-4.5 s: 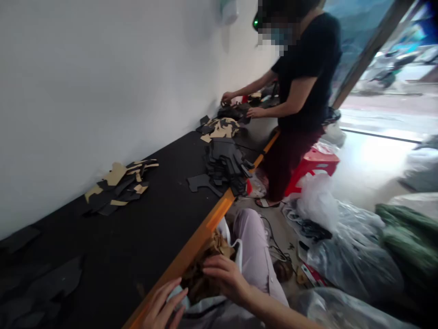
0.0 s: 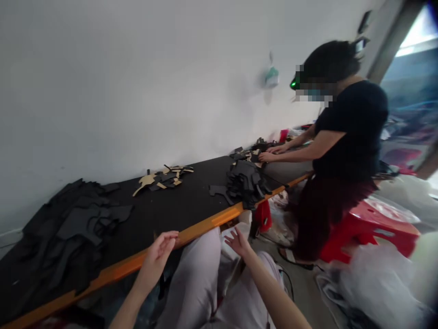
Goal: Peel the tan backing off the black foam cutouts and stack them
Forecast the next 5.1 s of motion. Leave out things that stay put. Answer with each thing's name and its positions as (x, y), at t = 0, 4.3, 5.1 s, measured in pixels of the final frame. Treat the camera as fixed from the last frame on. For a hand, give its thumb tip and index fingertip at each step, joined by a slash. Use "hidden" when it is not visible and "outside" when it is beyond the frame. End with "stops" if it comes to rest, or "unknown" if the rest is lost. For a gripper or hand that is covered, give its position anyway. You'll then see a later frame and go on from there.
left hand: (174, 239)/(178, 237) (145, 171)/(147, 178) (153, 189)/(157, 189)
right hand: (234, 226)/(231, 228) (189, 209)/(182, 213) (182, 198)/(181, 196)

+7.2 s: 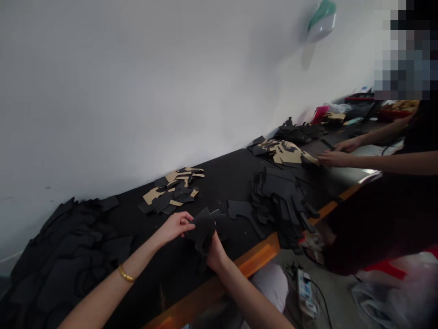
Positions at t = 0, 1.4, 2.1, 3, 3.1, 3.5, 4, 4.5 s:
stack of black foam cutouts: (205, 232) (200, 235) (201, 239) (207, 235) (207, 234) (205, 235) (199, 237) (173, 238)
black foam cutout with tan backing: (154, 195) (174, 220) (165, 222) (167, 227) (165, 225) (160, 235) (132, 211) (159, 225)
left hand: (197, 226)/(194, 223) (168, 207)/(173, 207) (188, 236)/(194, 237) (169, 220)/(166, 220) (168, 213)/(167, 216) (167, 219)/(165, 225) (125, 204)/(133, 201) (141, 236)/(154, 221)
right hand: (212, 221)/(195, 232) (199, 228)/(192, 244) (208, 224)/(197, 238) (194, 238)/(189, 237) (195, 238)/(189, 236) (195, 237)/(197, 247) (199, 232)/(183, 248) (168, 236)/(170, 245)

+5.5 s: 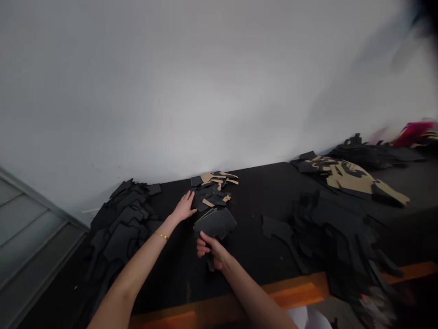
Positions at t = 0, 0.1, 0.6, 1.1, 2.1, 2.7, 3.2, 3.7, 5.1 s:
stack of black foam cutouts: (211, 230) (210, 232) (211, 234) (210, 238) (205, 246) (205, 239) (207, 241) (204, 238) (207, 235)
black foam cutout: (196, 201) (196, 203) (192, 218) hidden hidden hidden hidden hidden hidden
black foam cutout: hidden hidden hidden hidden (198, 201) (198, 199) (189, 227) hidden hidden
left hand: (193, 208)/(193, 193) (191, 207)/(194, 194) (177, 213)/(186, 213) (195, 229)/(205, 228) (205, 222)/(205, 211) (203, 206)/(192, 193) (190, 213)/(194, 205) (209, 219)/(210, 211) (208, 208)/(208, 202)
right hand: (201, 232)/(199, 240) (200, 234)/(200, 240) (211, 223)/(198, 240) unknown

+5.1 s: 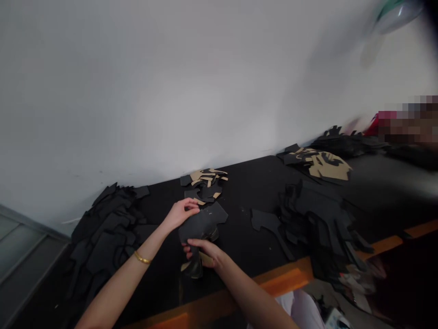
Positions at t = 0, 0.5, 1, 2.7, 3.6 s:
left hand: (198, 207)/(197, 201) (194, 199)/(189, 199) (189, 195)/(184, 191) (206, 184)/(201, 182) (208, 216)/(210, 213)
right hand: (189, 239)/(184, 244) (190, 238)/(194, 248) (192, 236)/(193, 248) (190, 232)/(195, 244) (191, 239)/(187, 246)

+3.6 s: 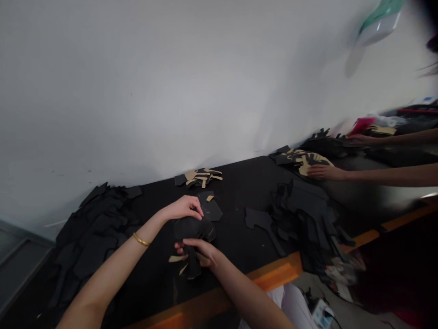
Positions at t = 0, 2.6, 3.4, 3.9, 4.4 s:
stack of black foam cutouts: (192, 236) (194, 227) (187, 237) hidden hidden
black foam cutout with tan backing: hidden (181, 180) (182, 192) (178, 185) (184, 208)
left hand: (202, 216)/(204, 213) (187, 185)/(193, 173) (182, 194)/(186, 192) (178, 176)/(176, 174) (192, 195)/(191, 194)
right hand: (185, 239)/(181, 246) (185, 239)/(190, 246) (175, 255)/(185, 262) unknown

